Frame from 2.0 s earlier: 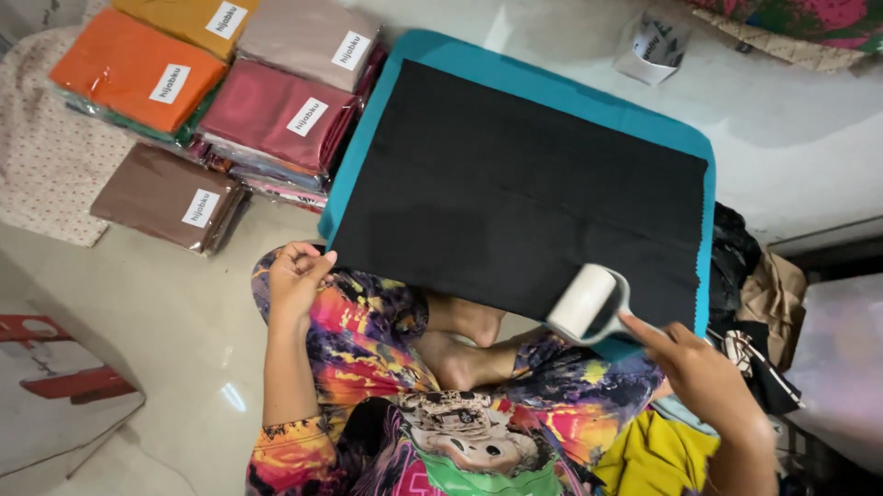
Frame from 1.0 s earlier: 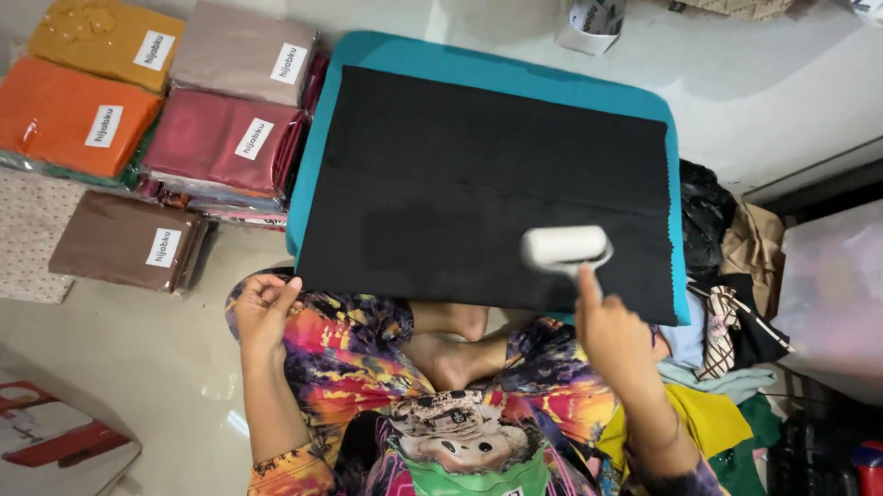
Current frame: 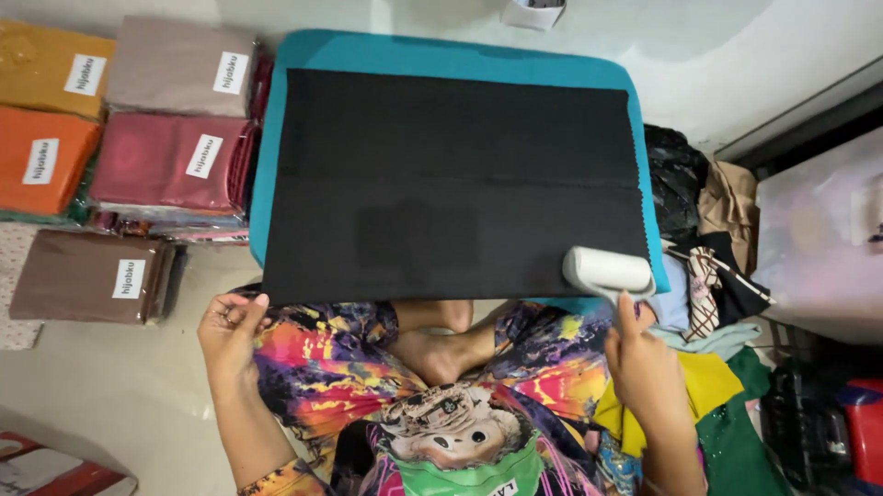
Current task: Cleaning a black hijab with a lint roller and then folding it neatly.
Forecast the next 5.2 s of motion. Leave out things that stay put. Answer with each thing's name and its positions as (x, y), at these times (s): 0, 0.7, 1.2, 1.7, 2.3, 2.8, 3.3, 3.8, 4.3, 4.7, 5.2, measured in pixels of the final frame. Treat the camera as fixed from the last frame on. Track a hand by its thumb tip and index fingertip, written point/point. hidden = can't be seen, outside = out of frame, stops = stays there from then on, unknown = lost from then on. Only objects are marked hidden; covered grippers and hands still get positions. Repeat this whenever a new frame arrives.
white lint roller with grey handle: (613, 280) (614, 288) (584, 267) (567, 224) (523, 212) (471, 196) (412, 226) (358, 247) (310, 274) (322, 290) (390, 236)
left hand: (261, 301)/(242, 304) (264, 306)/(245, 306) (266, 304)/(247, 307) (270, 304)/(248, 312) (273, 306)/(250, 314) (260, 306)/(234, 318) (260, 309)/(232, 325) (258, 309)/(232, 323) (261, 309)/(235, 321) (261, 311)/(236, 320) (242, 278)/(224, 275)
right hand: (612, 336)/(625, 298) (620, 345)/(629, 302) (582, 320)/(590, 283) (565, 270)/(573, 240) (519, 262)/(526, 228) (471, 241)/(478, 205) (419, 276)/(421, 234) (373, 299)/(370, 255) (335, 327)/(323, 280) (353, 355)/(336, 300) (427, 282)/(415, 248)

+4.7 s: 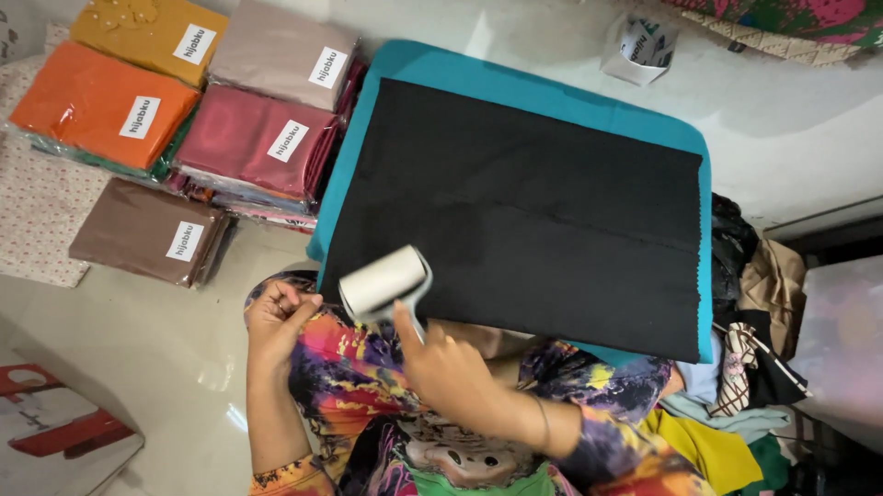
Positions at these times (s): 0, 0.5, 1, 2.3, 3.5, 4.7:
white lint roller with grey handle: (389, 292) (465, 254) (539, 157) (692, 191) (562, 219) outside
left hand: (318, 298)/(294, 302) (307, 263)/(291, 256) (469, 153)/(458, 123) (476, 173)/(453, 128) (467, 167)/(454, 134) (366, 291)/(377, 272)
right hand: (404, 363)/(402, 305) (494, 307)/(487, 270) (533, 196)/(540, 168) (679, 224)/(692, 203) (565, 277)/(570, 236) (623, 347)/(632, 299)

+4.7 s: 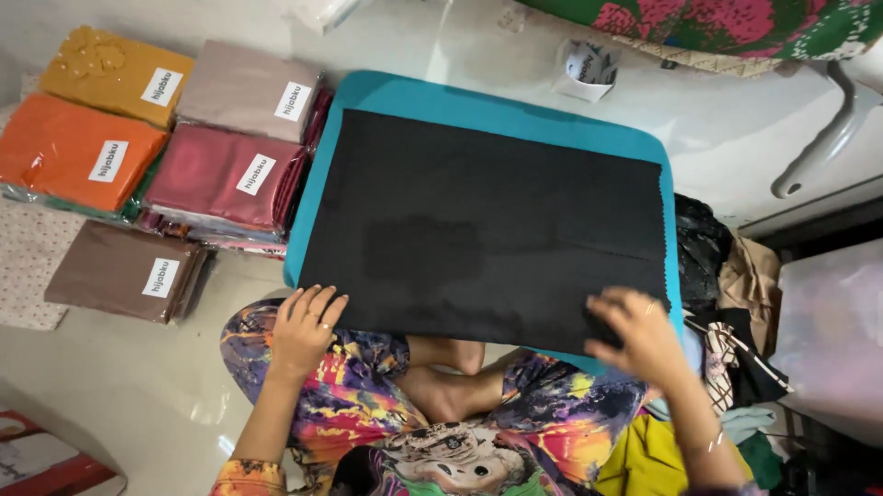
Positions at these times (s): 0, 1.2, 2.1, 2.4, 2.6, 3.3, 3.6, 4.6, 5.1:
white lint roller with grey handle: (848, 103) (848, 103) (848, 103) (848, 103) (848, 103) (848, 103) (848, 103) (848, 103) (638, 138)
black hijab: (486, 229) (488, 181) (493, 175) (499, 175) (527, 212) (486, 234) (484, 228) (490, 233) (490, 233)
left hand: (332, 312)/(342, 292) (324, 113)/(326, 113) (353, 107)/(349, 107) (308, 141)/(308, 127) (270, 154)/(268, 134) (334, 169)/(332, 147) (418, 225)/(426, 200) (396, 220)/(394, 188) (352, 187)/(338, 157)
right hand: (589, 347)/(591, 299) (661, 166)/(665, 168) (655, 155)/(660, 154) (731, 201)/(729, 195) (811, 224)/(816, 215) (646, 195)/(662, 182) (458, 212)/(451, 182) (799, 152)/(873, 137) (643, 223)/(643, 206)

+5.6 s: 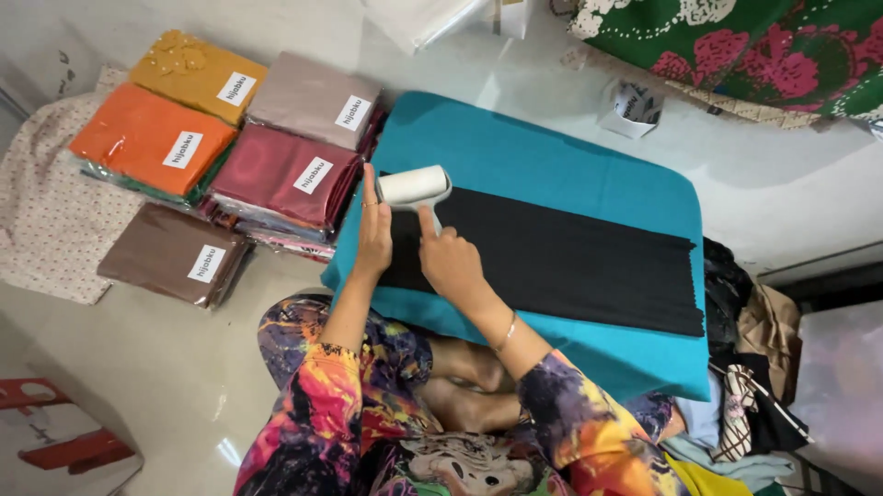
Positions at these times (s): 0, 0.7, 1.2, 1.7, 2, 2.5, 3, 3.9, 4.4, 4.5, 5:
white lint roller with grey handle: (418, 197) (459, 206) (552, 228) (598, 292) (660, 276) (678, 268) (658, 349) (688, 280) (686, 338) (690, 321) (631, 343)
left hand: (383, 203)/(367, 167) (416, 214)/(418, 187) (438, 234)/(421, 193) (437, 234)/(419, 196) stops
right hand: (423, 242)/(424, 203) (459, 253)/(466, 215) (538, 272)/(555, 239) (588, 344)/(602, 309) (642, 314)/(663, 289) (660, 306)/(679, 281) (661, 402)/(671, 369) (679, 322)/(700, 295) (678, 386)/(696, 357) (679, 367)/(697, 338) (633, 391)/(640, 357)

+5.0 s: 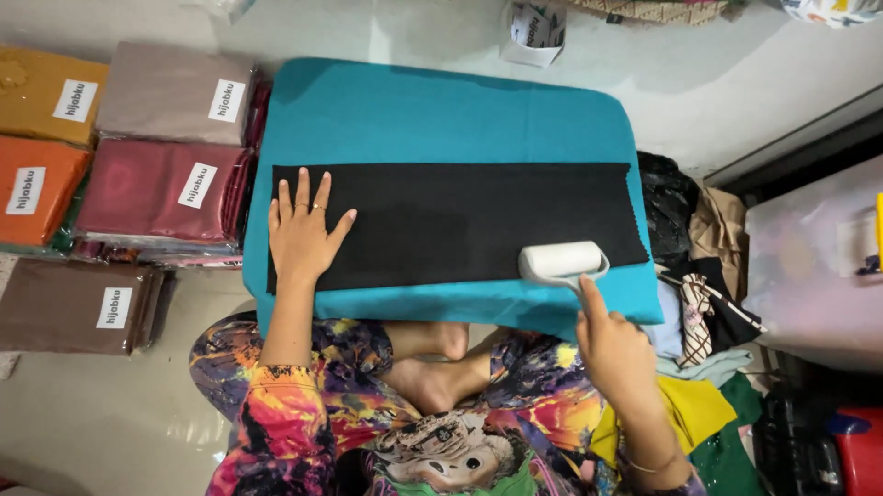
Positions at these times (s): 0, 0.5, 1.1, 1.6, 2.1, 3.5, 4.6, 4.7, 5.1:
white lint roller with grey handle: (567, 271) (521, 199) (401, 224) (330, 208) (507, 176) (609, 163) (553, 237) (546, 200) (487, 250)
left hand: (353, 213)/(326, 178) (351, 214)/(322, 178) (304, 202)/(289, 165) (262, 210)/(253, 162) (351, 210)/(328, 174) stops
right hand: (577, 318)/(579, 283) (534, 244)/(537, 208) (426, 262)/(424, 232) (351, 262)/(347, 216) (507, 219)/(519, 182) (606, 198)/(622, 172) (564, 283)/(569, 243) (553, 247)/(561, 208) (502, 298)/(500, 258)

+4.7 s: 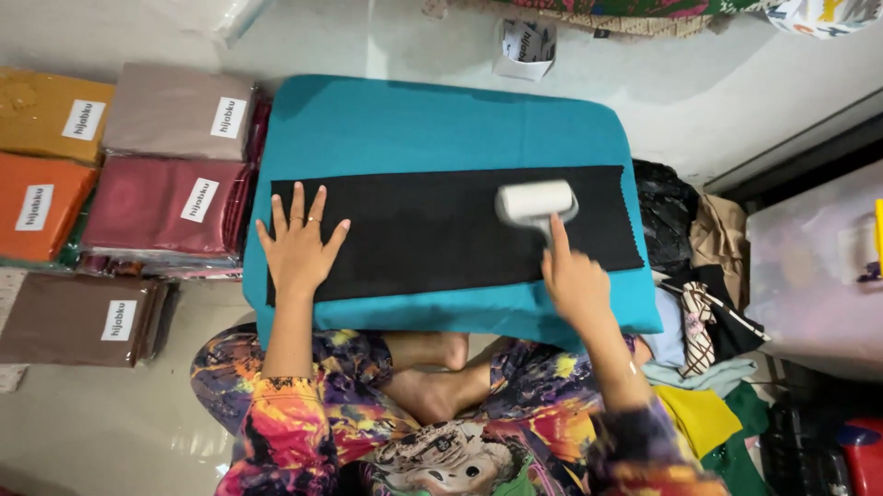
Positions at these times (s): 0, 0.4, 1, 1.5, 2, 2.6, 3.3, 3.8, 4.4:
white lint roller with grey handle: (541, 211) (483, 260) (399, 266) (371, 240) (545, 191) (668, 144) (805, 38) stops
black hijab: (451, 230) (451, 230) (451, 230) (451, 230) (451, 230) (451, 230) (455, 229) (450, 231) (464, 127)
left hand: (346, 224)/(322, 191) (346, 224)/(321, 191) (319, 219)/(315, 183) (323, 217)/(319, 183) (351, 228)/(330, 193) (349, 229)/(328, 194) (314, 194)/(313, 172) (289, 209)/(285, 199) (197, 179)/(195, 155)
right hand: (548, 256)/(556, 218) (498, 308)/(497, 268) (424, 315)/(413, 271) (397, 287)/(388, 245) (546, 233)/(557, 198) (656, 194)/(689, 178) (747, 116)/(772, 80) (590, 193)/(593, 175) (758, 131)/(754, 124)

